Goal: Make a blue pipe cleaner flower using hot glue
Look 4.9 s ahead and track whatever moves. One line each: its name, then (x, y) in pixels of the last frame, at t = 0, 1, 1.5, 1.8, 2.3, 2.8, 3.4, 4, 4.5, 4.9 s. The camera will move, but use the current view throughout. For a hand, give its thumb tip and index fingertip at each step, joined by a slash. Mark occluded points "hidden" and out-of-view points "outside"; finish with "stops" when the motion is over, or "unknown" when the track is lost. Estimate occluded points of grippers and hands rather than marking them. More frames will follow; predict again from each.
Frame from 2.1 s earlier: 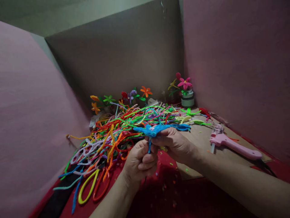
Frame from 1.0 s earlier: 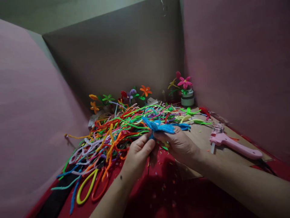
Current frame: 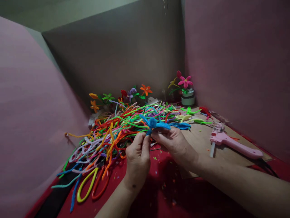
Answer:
blue pipe cleaner flower: (153, 125) (154, 125) (155, 124) (155, 126) (157, 128) (154, 131) (158, 125) (157, 123) (156, 129) (156, 129)
left hand: (151, 137)/(153, 143) (152, 134)/(151, 144) (155, 138)/(156, 139) (153, 139)/(154, 147) (138, 128)/(145, 133) (145, 134)/(146, 143) (167, 142)/(169, 130) (154, 148)/(165, 137) (152, 142)/(156, 137) (153, 146)/(164, 138)
right hand: (152, 133)/(154, 136) (155, 130)/(155, 135) (155, 131)/(155, 130) (154, 134)/(153, 136) (155, 135)/(151, 135) (155, 136)/(155, 142) (157, 136)/(164, 145) (157, 133)/(157, 138) (156, 140)/(156, 143) (155, 140)/(157, 143)

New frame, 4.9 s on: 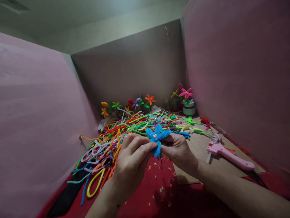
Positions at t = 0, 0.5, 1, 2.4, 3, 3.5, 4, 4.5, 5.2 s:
left hand: (152, 150)/(161, 145) (152, 156)/(163, 148) (141, 147)/(148, 140) (160, 148)/(160, 148) (151, 146)/(154, 152) (145, 138)/(146, 144) (155, 149)/(156, 156) (153, 150)/(149, 151) (151, 152)/(155, 146)
right hand: (154, 146)/(156, 149) (155, 148)/(155, 149) (155, 151)/(156, 152) (156, 139)/(157, 144) (156, 146)/(160, 149) (159, 139)/(164, 147) (154, 148)/(156, 150) (155, 146)/(153, 143) (154, 148)/(152, 144)

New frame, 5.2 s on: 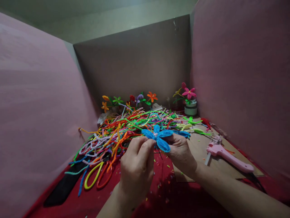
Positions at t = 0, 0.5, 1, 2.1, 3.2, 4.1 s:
blue pipe cleaner flower: (156, 136) (156, 135) (157, 135) (157, 135) (157, 132) (159, 131)
left hand: (152, 148)/(157, 142) (154, 151)/(160, 142) (158, 156)/(163, 141) (158, 148)/(153, 136) (154, 143)/(156, 145) (157, 141)/(158, 146)
right hand: (155, 144)/(154, 140) (155, 143)/(156, 144) (156, 144)/(155, 143) (157, 140)/(164, 150) (153, 142)/(155, 137) (157, 138)/(158, 135)

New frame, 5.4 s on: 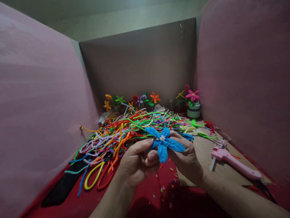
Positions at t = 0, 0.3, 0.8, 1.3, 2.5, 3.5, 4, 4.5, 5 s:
blue pipe cleaner flower: (163, 140) (163, 140) (162, 147) (167, 129) (162, 130) (164, 131) stops
left hand: (154, 141)/(153, 150) (146, 132)/(155, 141) (152, 134)/(152, 141) (167, 147)/(163, 138) (158, 140)/(159, 146) (163, 143)/(161, 138) (156, 141)/(161, 141) (162, 139)/(162, 143) (166, 144)/(165, 140)
right hand: (162, 146)/(165, 155) (162, 147)/(166, 156) (160, 153)/(161, 160) (165, 133)/(165, 130) (162, 136)/(167, 143) (163, 134)/(163, 133) (160, 139)/(160, 138) (164, 136)/(163, 138) (165, 135)/(165, 136)

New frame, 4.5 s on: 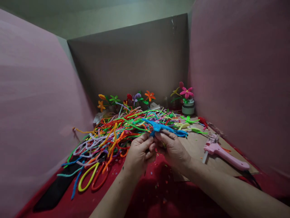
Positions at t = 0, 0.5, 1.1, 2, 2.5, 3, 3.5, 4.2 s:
blue pipe cleaner flower: (156, 127) (158, 128) (157, 126) (160, 129) (160, 134) (156, 137) (153, 140) (153, 139)
left hand: (154, 137)/(154, 141) (158, 142)/(158, 137) (153, 135)/(155, 141) (143, 130)/(146, 134) (134, 132)/(141, 145) (141, 141)/(147, 136) (149, 139)/(149, 141) (143, 134)/(143, 139)
right hand: (156, 134)/(156, 136) (157, 132)/(158, 133) (155, 132)/(155, 136) (156, 135)/(157, 141) (158, 140)/(155, 144) (158, 143)/(154, 148) (155, 144)/(149, 145) (157, 144)/(149, 145)

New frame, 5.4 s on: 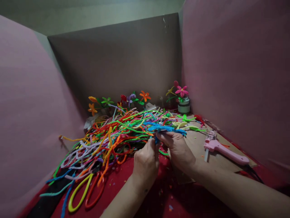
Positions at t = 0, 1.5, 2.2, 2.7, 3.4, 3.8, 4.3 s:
left hand: (160, 148)/(160, 148) (153, 144)/(155, 147) (154, 139)/(158, 145) (153, 143)/(153, 151) (156, 142)/(158, 148) (156, 141)/(156, 147) (158, 145)/(157, 141)
right hand: (158, 134)/(156, 137) (155, 139)/(152, 134) (157, 137)/(156, 137) (154, 143)/(154, 138) (156, 137)/(157, 136) (157, 136)/(156, 139) (160, 134)/(154, 132)

